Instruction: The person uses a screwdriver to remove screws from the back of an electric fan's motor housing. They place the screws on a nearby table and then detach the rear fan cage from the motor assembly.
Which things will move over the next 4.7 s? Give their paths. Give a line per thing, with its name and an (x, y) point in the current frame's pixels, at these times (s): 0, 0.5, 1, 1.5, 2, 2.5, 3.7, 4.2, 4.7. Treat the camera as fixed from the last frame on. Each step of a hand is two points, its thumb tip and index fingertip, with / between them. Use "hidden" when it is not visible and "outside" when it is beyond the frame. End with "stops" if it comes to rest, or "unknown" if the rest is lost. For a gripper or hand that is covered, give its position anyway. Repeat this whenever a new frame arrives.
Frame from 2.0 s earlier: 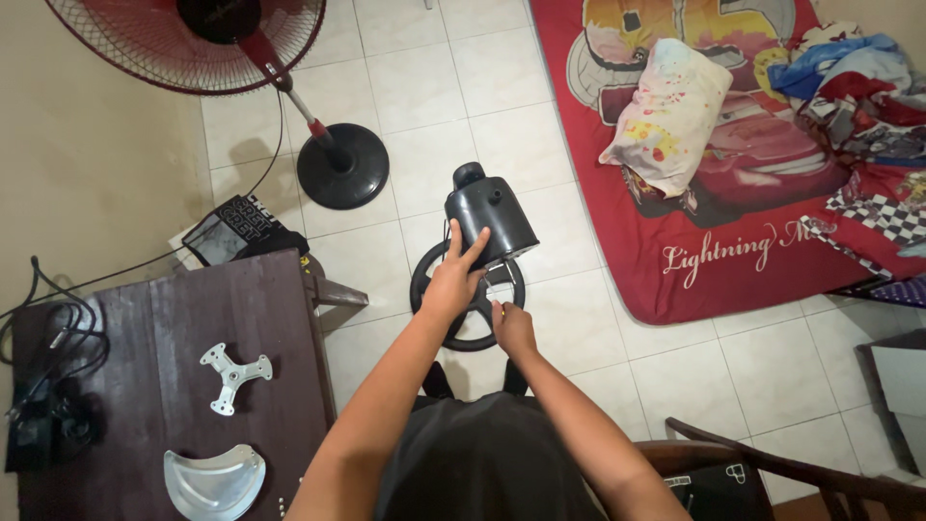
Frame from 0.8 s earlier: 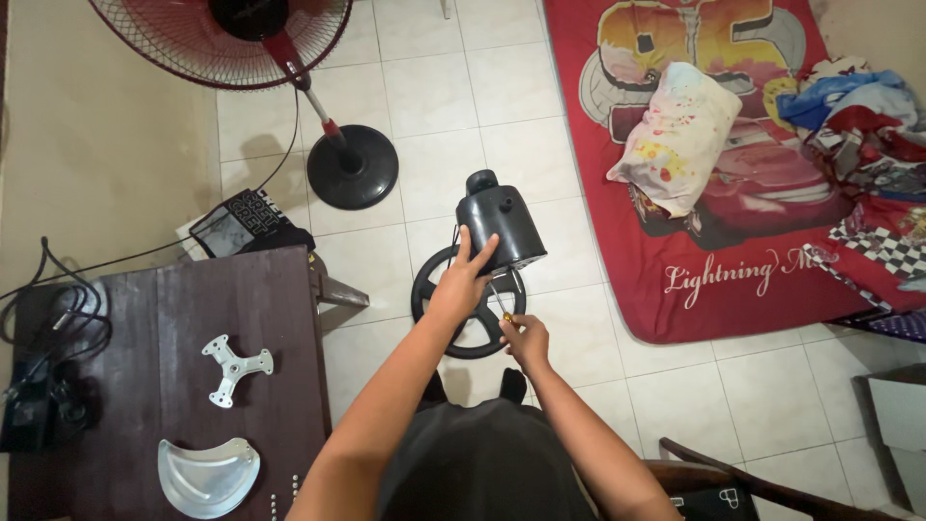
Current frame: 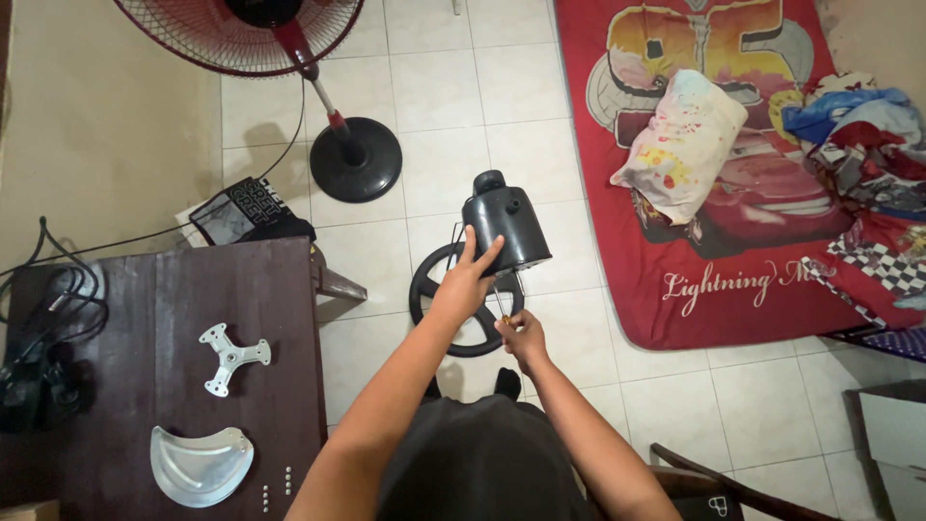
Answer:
left hand: (493, 282)/(504, 239) (489, 284)/(500, 240) (489, 284)/(501, 241) (489, 286)/(488, 231) (464, 284)/(462, 268) (488, 272)/(494, 272) (487, 280)/(494, 273) (488, 279)/(491, 275) (481, 297)/(483, 298)
right hand: (495, 320)/(509, 325) (502, 324)/(500, 328) (501, 322)/(496, 329) (507, 319)/(498, 329) (499, 316)/(504, 325) (504, 317)/(501, 320) (498, 318)/(507, 317) (496, 320)/(507, 323) (508, 336)/(509, 334)

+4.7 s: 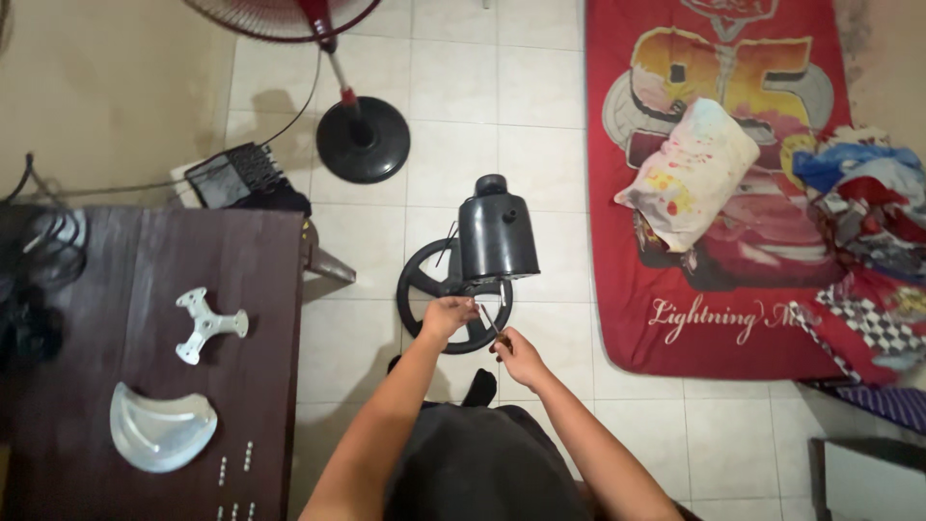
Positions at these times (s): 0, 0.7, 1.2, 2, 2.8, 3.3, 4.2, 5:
yellow-handled screwdriver: (498, 333) (351, 409) (240, 513) outside outside (174, 464) (504, 342) (502, 333)
small silver screw: hidden (372, 391) (293, 456) hidden hidden (160, 514) stops
left hand: (473, 300)/(475, 301) (354, 417)/(361, 413) (258, 512)/(265, 505) outside outside outside/(107, 516) (468, 313)/(463, 302) (476, 306)/(470, 296)
right hand: (494, 343)/(495, 342) (348, 427)/(341, 418) outside outside outside (171, 478)/(180, 470) (500, 354)/(501, 346) (492, 342)/(496, 307)

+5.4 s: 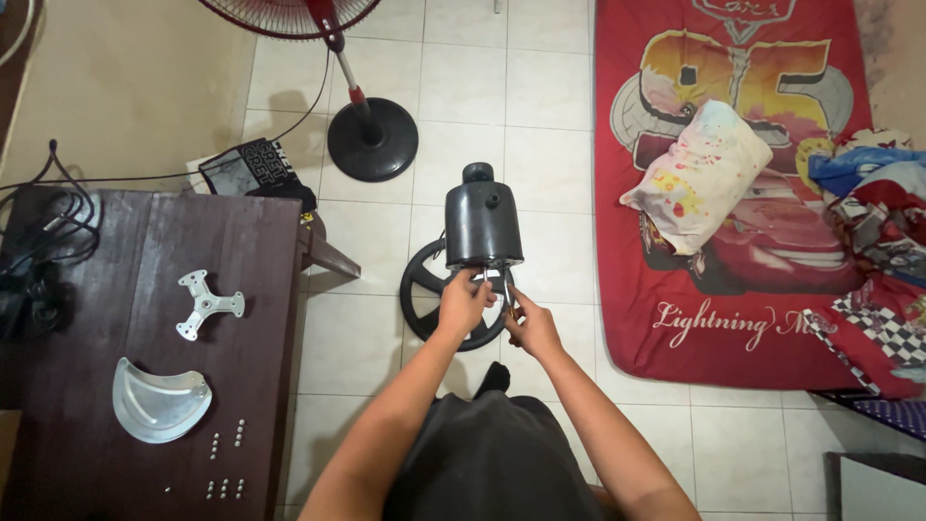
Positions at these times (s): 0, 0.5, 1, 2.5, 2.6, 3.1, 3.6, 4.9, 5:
left hand: (489, 284)/(483, 274) (493, 282)/(494, 280) stops
right hand: (504, 318)/(508, 286) (517, 299)/(503, 297) (514, 300)/(518, 306) (507, 306)/(500, 313) (511, 302)/(504, 313) (510, 307)/(519, 308) (511, 303)/(517, 309) stops

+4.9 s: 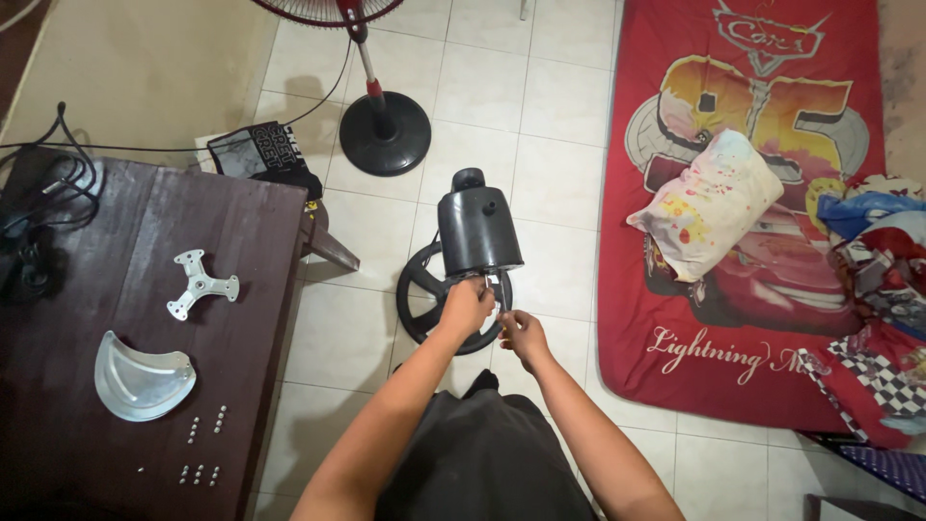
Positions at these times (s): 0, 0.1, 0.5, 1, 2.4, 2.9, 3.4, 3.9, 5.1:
yellow-handled screwdriver: (508, 316) (510, 316) (511, 308) (508, 309) (507, 312) (512, 310) (512, 312) (523, 305) (252, 440)
left hand: (491, 289)/(491, 292) (491, 289)/(491, 292) (491, 287)/(491, 285) (485, 296)/(491, 285) (491, 274)/(496, 270) (491, 274)/(495, 270) (494, 278)/(491, 276) (490, 283)/(489, 283) (256, 448)/(261, 446)
right hand: (504, 314)/(497, 321) (504, 315)/(503, 321) (508, 306)/(509, 314) (499, 309)/(502, 314) (508, 314)/(501, 316) (515, 309)/(505, 320) (516, 316)/(508, 326) (526, 308)/(519, 320) (249, 454)/(238, 452)

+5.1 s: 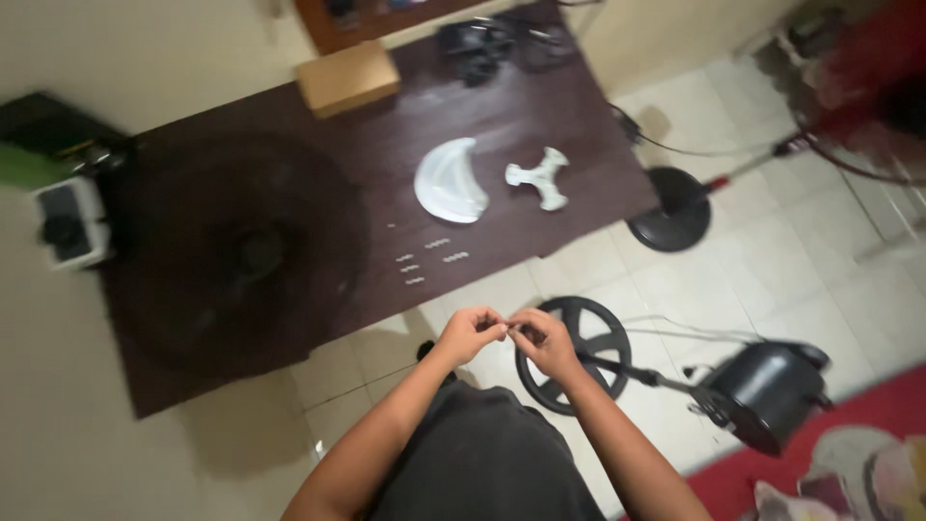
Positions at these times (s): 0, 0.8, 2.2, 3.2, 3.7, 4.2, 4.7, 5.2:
yellow-handled screwdriver: (524, 330) (423, 228) (399, 216) (480, 216) (472, 213) (462, 197) stops
round black motor cover plate: (731, 420) (731, 420) (731, 420) (731, 420) (731, 420) (731, 420) (731, 420) (657, 400)
small silver screw: (505, 326) (405, 234) (358, 208) stops
left hand: (503, 328)/(502, 329) (383, 225)/(386, 218) (342, 198)/(337, 180) (453, 218)/(453, 199) (450, 217)/(455, 199) (526, 277)/(538, 265) (631, 371)/(630, 356) (698, 395)/(673, 366)
right hand: (511, 333)/(509, 324) (392, 218)/(389, 209) (380, 194)/(376, 182) (474, 207)/(480, 201) (472, 200)/(486, 189) (548, 300)/(550, 299) (694, 457)/(697, 456) (706, 415)/(709, 407)

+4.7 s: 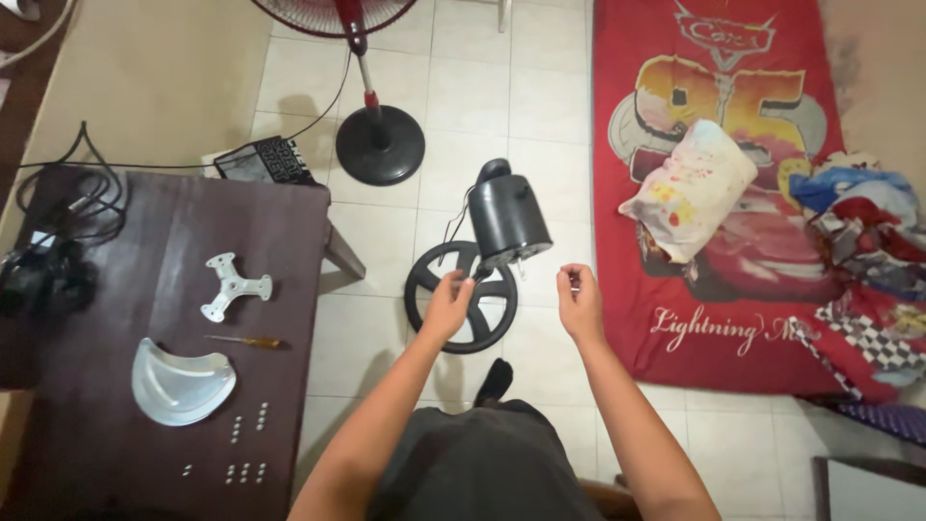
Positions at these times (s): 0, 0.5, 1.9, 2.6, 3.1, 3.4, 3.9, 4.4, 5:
round black motor cover plate: (517, 255) (515, 263) (521, 291) (412, 373) (241, 393) (209, 393) (228, 302) (234, 231) (228, 226)
left hand: (472, 284)/(463, 273) (514, 242)/(488, 241) (517, 276)/(464, 265) (378, 370)/(360, 369) (261, 409)/(226, 394) (182, 419)/(190, 400) (206, 331)/(177, 326) (231, 256)/(199, 246) (238, 255)/(190, 240)
right hand: (561, 274)/(563, 269) (536, 239)/(536, 228) (553, 270)/(563, 251) (411, 362)/(410, 356) (251, 398)/(236, 397) (223, 374)/(209, 351) (253, 282)/(254, 263) (264, 215)/(259, 202) (266, 218)/(262, 203)

